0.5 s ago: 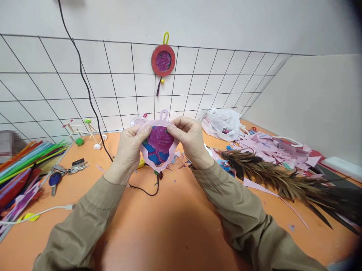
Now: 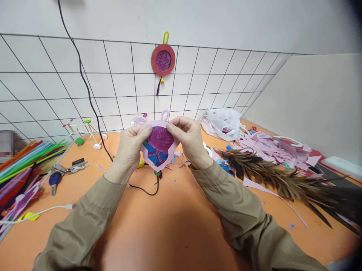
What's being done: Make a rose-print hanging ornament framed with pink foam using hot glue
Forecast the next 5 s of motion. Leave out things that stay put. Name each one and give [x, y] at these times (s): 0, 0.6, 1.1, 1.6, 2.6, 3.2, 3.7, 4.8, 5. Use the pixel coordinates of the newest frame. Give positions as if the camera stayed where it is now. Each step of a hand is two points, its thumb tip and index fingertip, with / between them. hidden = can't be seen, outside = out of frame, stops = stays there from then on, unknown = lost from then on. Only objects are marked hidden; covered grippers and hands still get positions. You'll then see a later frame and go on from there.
rose-print ornament with green bell and purple tassel: [158, 145] [153, 140] [138, 146] [138, 166] [148, 228] [155, 234] [155, 235] [157, 241] [158, 243]
pink scalloped foam frame: [158, 145] [154, 140] [139, 146] [140, 165] [150, 229] [156, 233] [156, 235] [158, 242] [158, 243]
left hand: [158, 124]/[157, 135] [147, 118]/[146, 130] [131, 119]/[128, 129] [134, 137]/[128, 147] [143, 201]/[144, 205] [151, 205]/[152, 211] [154, 204]/[153, 209] [153, 209]/[154, 216] [154, 211]/[155, 215]
right hand: [165, 125]/[168, 131] [172, 120]/[161, 131] [143, 176]/[139, 171] [141, 221]/[137, 207] [164, 185]/[171, 193] [159, 201]/[166, 208] [158, 206]/[166, 208] [158, 210]/[166, 209] [158, 209]/[166, 209]

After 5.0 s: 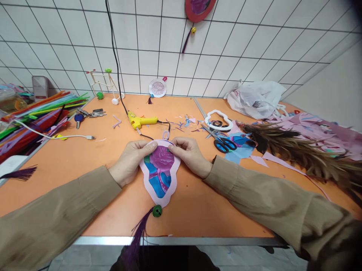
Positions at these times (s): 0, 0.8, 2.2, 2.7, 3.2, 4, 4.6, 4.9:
rose-print ornament with green bell and purple tassel: [159, 172] [159, 173] [157, 166] [142, 145] [150, 146] [140, 130] [147, 132] [147, 132]
pink scalloped foam frame: [160, 172] [161, 175] [162, 166] [176, 161] [187, 168] stops
left hand: [161, 144]/[161, 152] [161, 145]/[157, 157] [156, 138]/[154, 153] [129, 120]/[131, 130] [139, 125]/[147, 130] [143, 131]/[141, 129] [151, 135]/[153, 135] [157, 142]/[160, 138]
right hand: [165, 147]/[171, 152] [163, 141]/[168, 145] [168, 140]/[172, 150] [179, 139]/[179, 141] unknown

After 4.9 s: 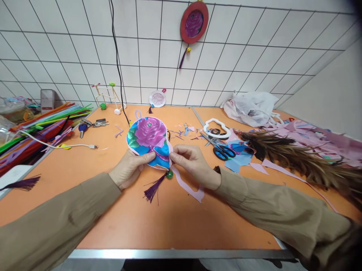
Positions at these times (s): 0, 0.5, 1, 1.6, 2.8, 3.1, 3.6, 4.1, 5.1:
rose-print ornament with green bell and purple tassel: [149, 141] [149, 139] [150, 140] [148, 146] [137, 132] [134, 132] [86, 120] [75, 123] [100, 122]
yellow hot glue gun: [139, 129] [139, 129] [139, 129] [139, 129] [139, 129] [139, 129] [139, 129] [139, 130] [171, 138]
left hand: [159, 151]/[161, 147] [157, 154]/[155, 151] [158, 152]/[157, 150] [159, 153]/[158, 146] [154, 146]/[149, 140] [151, 146]/[149, 141] [106, 138]/[111, 134] [104, 134]/[109, 129] [126, 133]/[125, 130]
right hand: [167, 153]/[172, 165] [166, 155]/[173, 162] [168, 154]/[172, 161] [168, 155]/[171, 157] [167, 163]/[157, 152] [167, 164]/[153, 153] [157, 133]/[149, 131] [147, 132]/[143, 127] [166, 147]/[166, 150]

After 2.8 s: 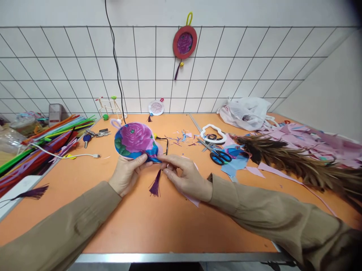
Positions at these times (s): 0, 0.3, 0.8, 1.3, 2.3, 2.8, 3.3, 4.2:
rose-print ornament with green bell and purple tassel: [136, 142] [134, 142] [92, 135] [83, 136] [104, 134] [108, 136] [138, 152] [137, 166]
yellow hot glue gun: [154, 137] [154, 137] [139, 138] [140, 138] [168, 146] [167, 145] [180, 121] [160, 151]
left hand: [152, 154]/[148, 149] [149, 154]/[147, 149] [110, 149]/[113, 145] [107, 145]/[112, 140] [127, 144]/[125, 141] [128, 143]/[128, 140] [140, 162]/[136, 165] [133, 147]/[134, 150]
right hand: [165, 169]/[155, 159] [165, 171]/[152, 161] [156, 141]/[148, 139] [147, 140]/[143, 136] [162, 155]/[162, 157] [163, 153]/[161, 155] [171, 130]/[168, 128] [155, 158]/[159, 160]

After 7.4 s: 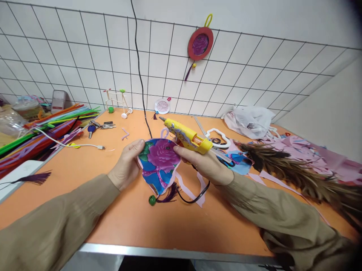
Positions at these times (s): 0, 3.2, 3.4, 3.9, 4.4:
rose-print ornament with green bell and purple tassel: [159, 163] [131, 132] [132, 134] stops
yellow hot glue gun: [187, 136] [183, 154] [183, 157] stops
left hand: [149, 140]/[155, 149] [146, 144]/[142, 137] [146, 144]/[140, 136] [146, 144]/[142, 130] [147, 144]/[141, 136]
right hand: [173, 145]/[173, 149] [170, 161]/[176, 161] [169, 164]/[182, 165] [171, 163]/[185, 165] [172, 163]/[187, 164]

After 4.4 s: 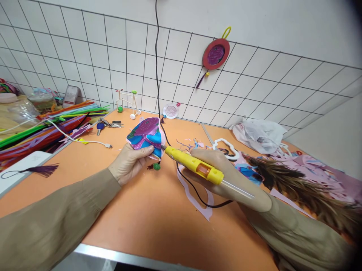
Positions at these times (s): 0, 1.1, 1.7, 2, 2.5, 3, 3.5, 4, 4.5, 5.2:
rose-print ornament with green bell and purple tassel: [147, 136] [147, 137] [142, 135] [130, 124] [139, 129] [148, 133] [156, 143] [155, 150] [157, 150] [158, 151]
pink scalloped foam frame: [196, 190] [196, 190] [196, 190] [183, 192] [176, 190] stops
yellow hot glue gun: [194, 165] hidden [191, 144] [161, 153] [170, 141] [163, 138] stops
left hand: [158, 147]/[153, 138] [157, 145]/[156, 132] [149, 135]/[146, 123] [144, 130]/[138, 120] [152, 138]/[146, 133] [162, 148]/[158, 143] [167, 154]/[163, 152] [168, 161]/[163, 156] [168, 160]/[166, 153] [167, 158]/[165, 158]

